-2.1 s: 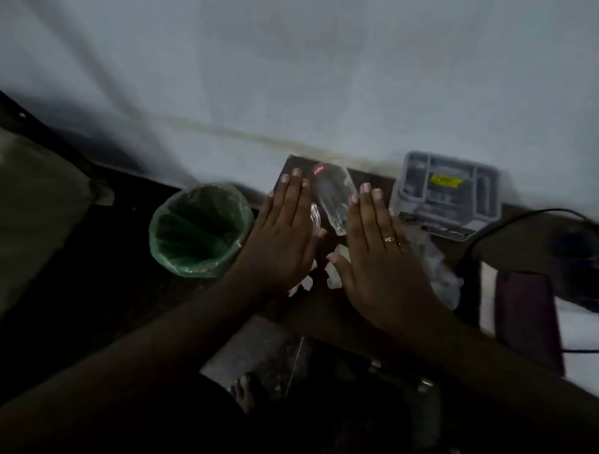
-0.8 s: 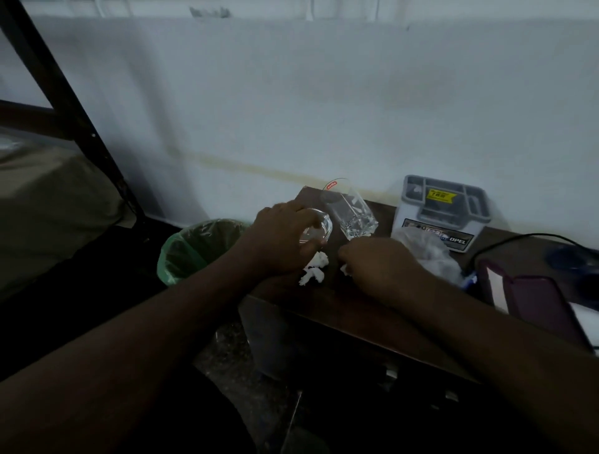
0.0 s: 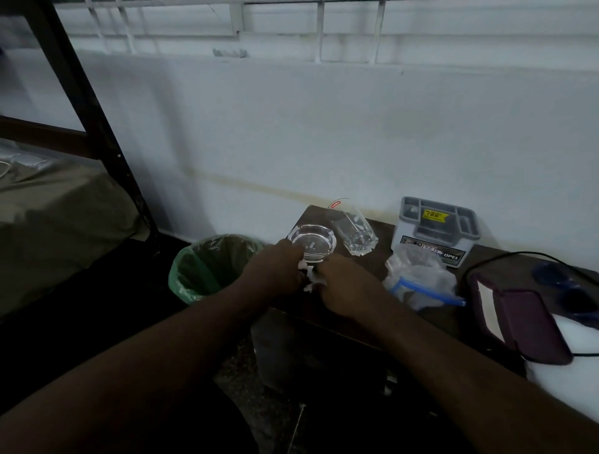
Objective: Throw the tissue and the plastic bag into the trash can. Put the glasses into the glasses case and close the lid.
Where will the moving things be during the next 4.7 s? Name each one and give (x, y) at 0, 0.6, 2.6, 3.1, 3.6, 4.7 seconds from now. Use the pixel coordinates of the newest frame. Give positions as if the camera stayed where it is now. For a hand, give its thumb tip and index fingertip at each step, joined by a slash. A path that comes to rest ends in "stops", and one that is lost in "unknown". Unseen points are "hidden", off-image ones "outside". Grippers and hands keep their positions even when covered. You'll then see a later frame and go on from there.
crumpled white tissue scraps: (305, 273) (327, 276) hidden hidden hidden hidden
clear plastic bag with blue zip: (421, 279) (421, 279) (243, 226) (224, 252) (228, 283) (228, 283)
left hand: (302, 273)/(299, 256) (319, 276)/(316, 266) (239, 213)/(248, 218) unknown
right hand: (320, 285)/(315, 276) (370, 280)/(344, 277) (242, 226)/(247, 200) (222, 238)/(224, 242) (225, 231)/(228, 230) (545, 305)/(554, 304)

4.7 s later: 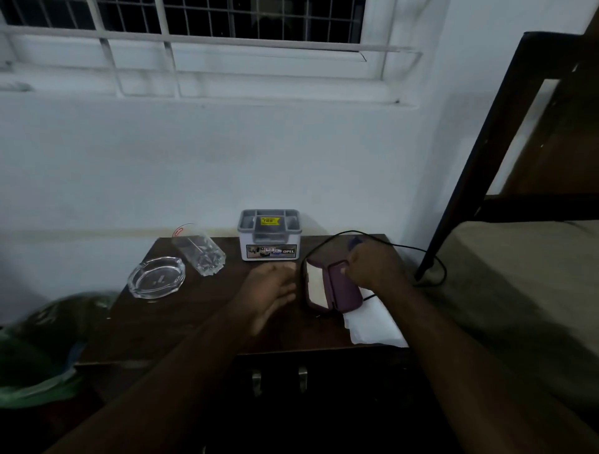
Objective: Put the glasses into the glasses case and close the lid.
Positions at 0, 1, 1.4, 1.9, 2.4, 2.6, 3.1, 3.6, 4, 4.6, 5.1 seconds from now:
purple glasses case: (331, 286) (278, 283) (267, 278) (268, 278) (261, 276) (260, 276) (263, 273) (267, 283) (266, 285) (298, 283) (370, 238)
blue glasses: (356, 244) (358, 246) (359, 247) (298, 217) (257, 287) (257, 286) (264, 284) hidden hidden hidden hidden
black data cable: (360, 232) (344, 234) (361, 231) (361, 231) (361, 231) (361, 231) (361, 231) (361, 231) (361, 231) (361, 231) (340, 234)
left hand: (294, 270)/(297, 268) (243, 272)/(257, 274) (239, 285)/(252, 276) (238, 285)/(252, 278) (235, 282)/(251, 279) (236, 282)/(251, 279) (231, 280)/(242, 268) (240, 275)/(238, 273) (242, 283)/(238, 277) (278, 257)/(278, 260) (324, 272)/(320, 276)
right hand: (346, 269)/(353, 266) (325, 236)/(331, 237) (363, 252)/(371, 251) (311, 225)/(308, 219) (271, 282)/(265, 270) (270, 283)/(262, 270) (294, 244)/(297, 242) (288, 263)/(292, 269) (287, 275)/(294, 265) (290, 300)/(291, 283) (358, 252)/(380, 241)

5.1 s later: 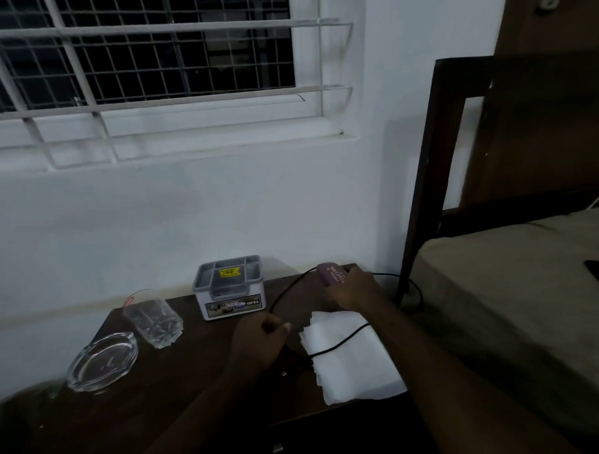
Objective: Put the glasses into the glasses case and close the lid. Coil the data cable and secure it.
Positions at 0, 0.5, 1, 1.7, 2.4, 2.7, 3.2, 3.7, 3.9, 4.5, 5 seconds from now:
purple glasses case: (333, 275) (314, 285) stops
black data cable: (304, 274) (308, 271) (326, 266) (273, 228) (256, 188) (244, 236) (220, 226) (210, 247) (209, 260) (150, 234) (106, 262)
left hand: (289, 322)/(285, 327) (288, 326)/(279, 318) (275, 314)/(271, 303) (240, 256)/(258, 219) (123, 236)/(126, 238) (31, 199)/(35, 181) (69, 222)/(95, 226) (1, 195)/outside (20, 218)/(42, 211) (61, 219)/(55, 234) (16, 218)/(44, 221)
right hand: (323, 293)/(346, 275) (321, 294)/(316, 275) (351, 254)/(356, 267) (262, 233)/(256, 211) (190, 155)/(190, 164) (143, 228)/(143, 228) (84, 218)/(101, 228) (86, 217)/(94, 230) (90, 261)/(104, 275) (108, 185)/(108, 198) (81, 280)/(92, 293)

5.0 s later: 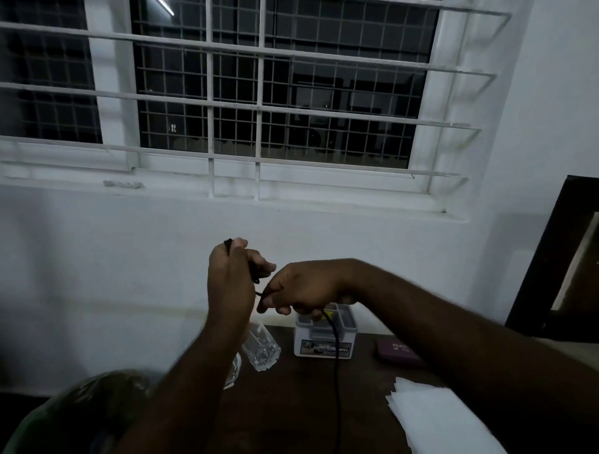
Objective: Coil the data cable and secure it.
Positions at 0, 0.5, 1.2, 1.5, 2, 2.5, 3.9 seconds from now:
black data cable: (260, 286) (274, 274) (286, 288) (291, 301) (311, 329) (323, 338) (315, 322)
left hand: (236, 242)/(250, 247) (256, 241)/(268, 254) (274, 254)/(283, 274) (279, 265)/(288, 285) (303, 291)/(310, 313) (315, 303)/(316, 326) (313, 297)/(312, 317)
right hand: (269, 300)/(265, 311) (290, 267)/(289, 280) (297, 254)/(294, 259) (290, 284)/(286, 290) (317, 323)/(304, 321) (324, 334)/(315, 318) (328, 324)/(326, 333)

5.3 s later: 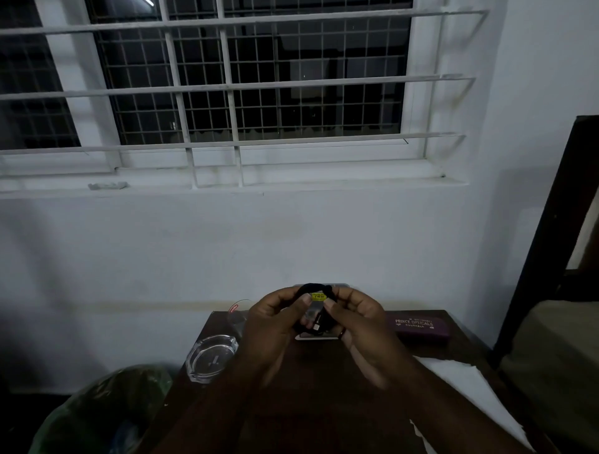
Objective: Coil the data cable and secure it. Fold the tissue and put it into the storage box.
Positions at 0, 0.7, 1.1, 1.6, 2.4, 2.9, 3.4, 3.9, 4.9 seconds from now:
purple glasses case: (417, 327) (417, 327) (417, 327) (408, 322) (413, 318) (417, 317) (426, 317) stops
black data cable: (315, 308) (330, 330) (363, 337) (387, 329) (382, 329) stops
grey storage box with yellow sticker: (320, 311) (320, 311) (320, 311) (320, 311) (320, 311) (320, 311) (320, 311) (327, 310) (337, 358)
flat white tissue sheets: (465, 400) (465, 400) (465, 400) (465, 400) (465, 400) (465, 400) (464, 400) (454, 398) (449, 394)
left hand: (308, 300)/(313, 293) (307, 319)/(311, 310) (356, 342)/(345, 336) (382, 335)/(376, 332) (384, 337)/(378, 333) (392, 341)/(386, 339) (429, 387)/(399, 359) (331, 321)/(332, 313) (336, 370)/(347, 355)
right hand: (328, 302)/(318, 292) (342, 326)/(336, 322) (374, 333)/(369, 330) (419, 313)/(412, 310) (441, 323)/(420, 313) (442, 323)/(424, 310) (438, 364)/(439, 343) (430, 371)/(426, 346) (468, 375)/(458, 355)

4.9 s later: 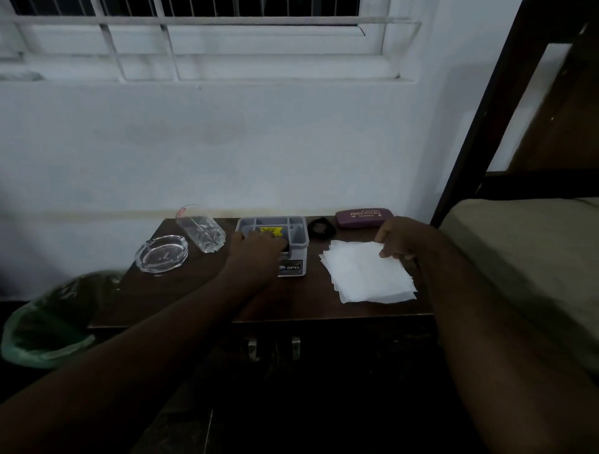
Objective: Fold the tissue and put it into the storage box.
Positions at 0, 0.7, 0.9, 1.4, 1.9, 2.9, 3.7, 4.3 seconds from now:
left hand: (270, 254)/(283, 244) (363, 301)/(359, 278) (362, 299)/(360, 276) (360, 297)/(359, 274) (360, 298)/(347, 303) (358, 300)/(351, 295) (356, 301)/(350, 296) (358, 300)/(349, 300)
right hand: (385, 256)/(381, 243) (350, 249)/(341, 243) (354, 249)/(346, 244) (361, 250)/(351, 241) (375, 276)/(364, 270) (366, 270)/(352, 239) (357, 263)/(357, 265) (365, 283)/(355, 260)

